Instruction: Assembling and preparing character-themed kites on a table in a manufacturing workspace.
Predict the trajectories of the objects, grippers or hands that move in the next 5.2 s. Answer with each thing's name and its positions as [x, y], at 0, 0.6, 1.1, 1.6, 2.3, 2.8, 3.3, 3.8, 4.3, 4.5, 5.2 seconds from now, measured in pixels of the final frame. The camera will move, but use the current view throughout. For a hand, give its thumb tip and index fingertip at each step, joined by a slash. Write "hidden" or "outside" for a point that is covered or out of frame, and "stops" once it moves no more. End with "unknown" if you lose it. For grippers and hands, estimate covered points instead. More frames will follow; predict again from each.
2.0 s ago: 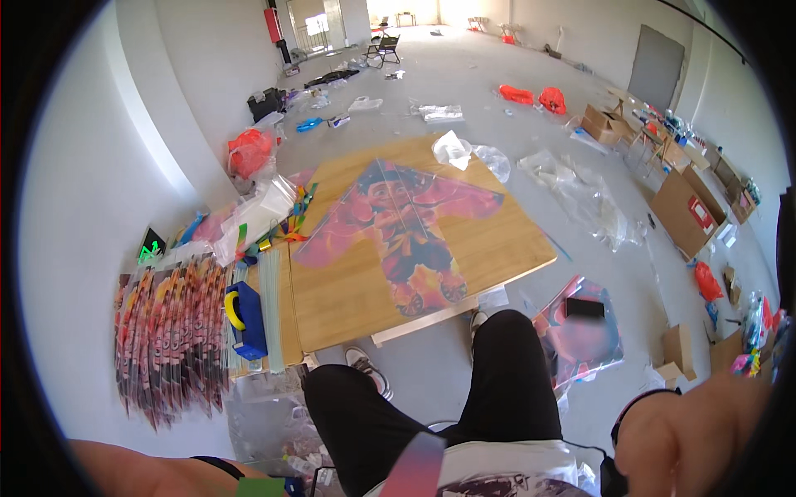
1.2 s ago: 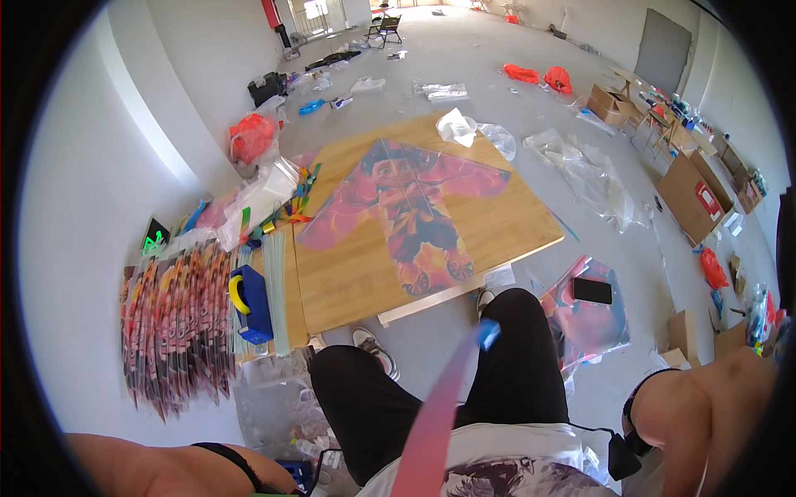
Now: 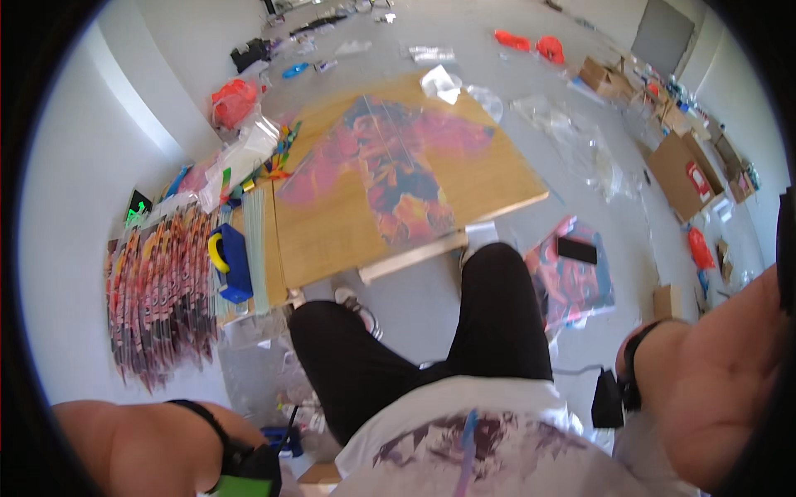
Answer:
rainbow ribbon strip: [468, 457] [350, 405] [364, 362] [406, 310] [416, 307] [418, 314] [433, 278] [430, 289] [430, 295] [428, 290] [428, 300]
left hand: [108, 446]/[86, 433] [275, 365]/[267, 360] [357, 335]/[361, 314] [374, 295]/[379, 273] [397, 290]/[400, 273] [412, 303]/[403, 257] [420, 304]/[416, 246] [419, 295]/[422, 271] [425, 304]/[418, 300] [428, 304]/[419, 300] [420, 297]/[412, 292]

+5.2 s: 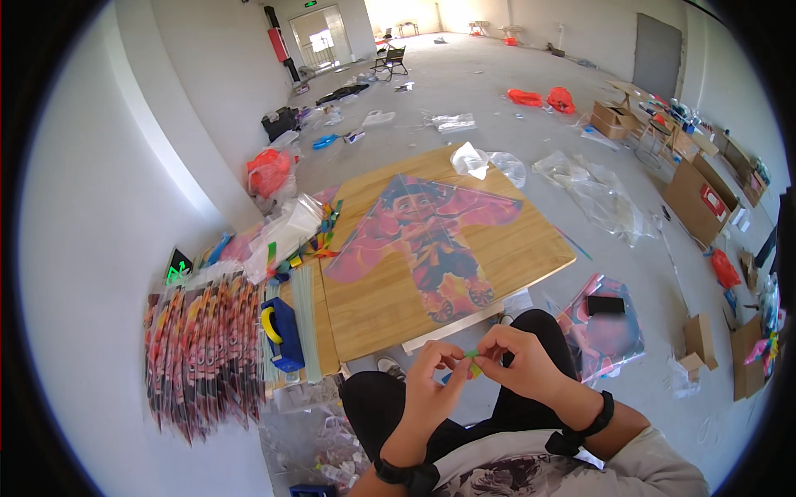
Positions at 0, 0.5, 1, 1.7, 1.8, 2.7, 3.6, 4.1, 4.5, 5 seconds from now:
rainbow ribbon strip: [474, 365] [471, 370] [509, 370] [498, 355] [498, 358] [512, 364] [503, 371] [493, 362] [492, 365] [486, 392]
left hand: [467, 363]/[460, 359] [429, 351]/[422, 342] [269, 360]/[267, 355] [264, 352]/[264, 352] [259, 358]/[260, 358] [283, 372]/[288, 381] [283, 373]/[280, 372] [261, 370]/[258, 366] [294, 363]/[289, 349] [439, 358]/[414, 327]
right hand: [479, 363]/[482, 355] [479, 363]/[481, 357] [520, 358]/[522, 356] [501, 360]/[501, 356] [500, 361]/[500, 358] [516, 358]/[520, 357] [509, 364]/[512, 360] [499, 364]/[501, 362] [493, 366]/[493, 363] [491, 388]/[497, 379]

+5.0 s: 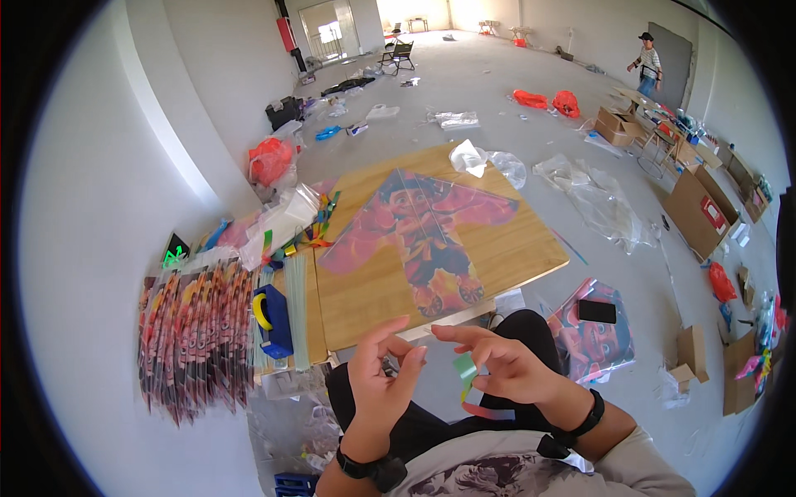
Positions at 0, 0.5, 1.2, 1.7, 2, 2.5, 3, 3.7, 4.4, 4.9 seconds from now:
rainbow ribbon strip: [466, 388] [465, 376] [461, 393] [467, 373] [464, 374] [481, 348] [473, 362] [471, 362] [464, 360] [464, 355]
piece of clear tape: [419, 327] [436, 346] [435, 350] [424, 297] [428, 306] [449, 299] [458, 316] [456, 314] stops
left hand: [421, 351]/[398, 319] [438, 363]/[425, 337] [440, 358]/[434, 343] [449, 360]/[417, 302] [456, 364]/[426, 307] [409, 358]/[446, 351] [415, 335]/[454, 334] [413, 331]/[447, 323] [409, 329]/[447, 320] [406, 327]/[443, 318]
right hand: [472, 385]/[477, 376] [471, 385]/[474, 378] [467, 397]/[473, 389] [470, 365]/[472, 359] [463, 370]/[465, 363] [481, 340]/[481, 337] [471, 349]/[471, 344] stops

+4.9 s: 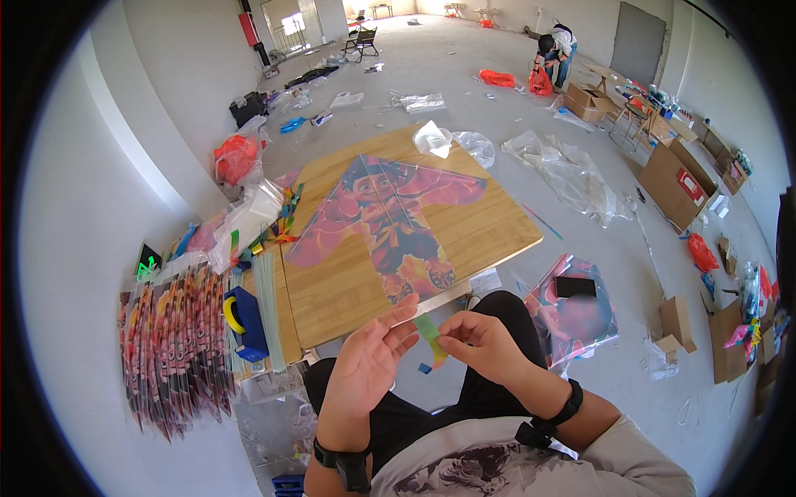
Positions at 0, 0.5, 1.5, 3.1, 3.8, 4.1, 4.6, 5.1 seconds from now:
rainbow ribbon strip: [435, 345] [434, 346] [428, 356] [369, 312] [350, 303] [347, 301] [343, 302] [340, 301]
piece of clear tape: [414, 303] [413, 305] [411, 322] hidden hidden hidden hidden hidden
left hand: [369, 323]/[408, 309] [368, 322]/[405, 309] [418, 339]/[403, 315] [374, 314]/[378, 314] [365, 340]/[370, 343] [363, 343]/[370, 348] [354, 344]/[363, 351] [349, 344]/[358, 351]
right hand: [440, 344]/[439, 338] [439, 348]/[438, 340] [436, 350]/[437, 346] [347, 278]/[350, 274] [331, 262]/[333, 258] stops

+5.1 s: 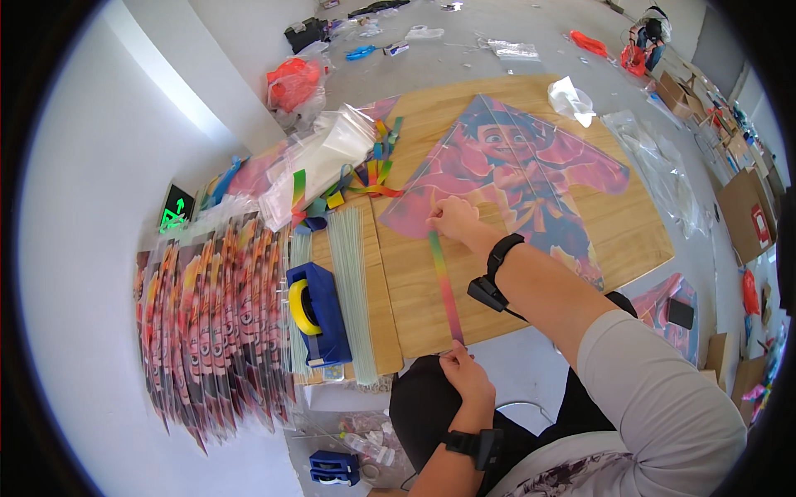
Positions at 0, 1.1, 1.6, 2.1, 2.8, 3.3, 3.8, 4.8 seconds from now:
rainbow ribbon strip: [444, 283] [445, 284] [444, 285] [445, 285] [444, 286] [444, 285] [444, 284] [452, 301]
left hand: [452, 342]/[460, 351] [452, 343]/[461, 350] [453, 343]/[461, 349] [453, 343]/[461, 349] [454, 344]/[462, 350] [455, 345]/[463, 352] [453, 344]/[461, 350] [420, 332]/[432, 331]
right hand: [428, 224]/[433, 221] [426, 226]/[430, 224] [426, 225]/[431, 224] [426, 221]/[432, 221] [425, 227]/[431, 224] [425, 228]/[433, 224] [423, 220]/[437, 212] [535, 353]/[531, 346]

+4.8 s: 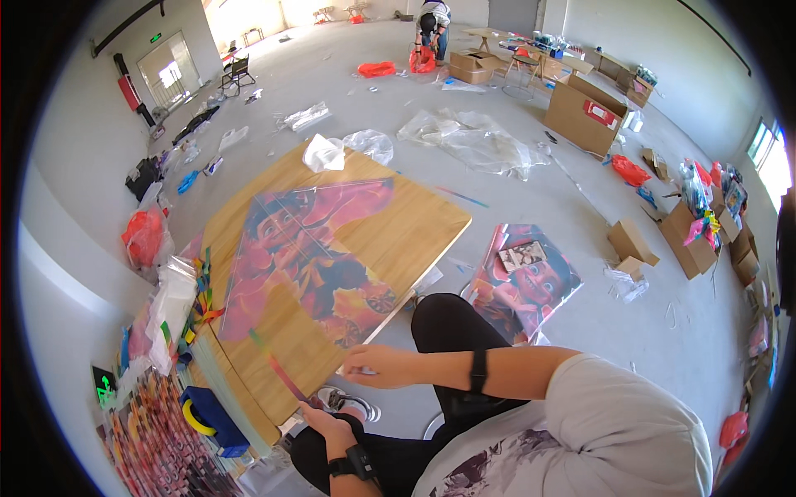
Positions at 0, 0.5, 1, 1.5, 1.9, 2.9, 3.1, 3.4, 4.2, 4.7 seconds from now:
left hand: [295, 401]/[307, 396] [293, 397]/[303, 398] [305, 395]/[322, 396] [314, 391]/[330, 390] [335, 378]/[347, 379] [350, 330]/[335, 308] [354, 322]/[335, 301] [346, 321]/[326, 304] unknown
right hand: [352, 378]/[348, 374] [658, 468]/[606, 460] [701, 464]/[646, 452] [462, 399]/[486, 387] [454, 347]/[476, 364] stops

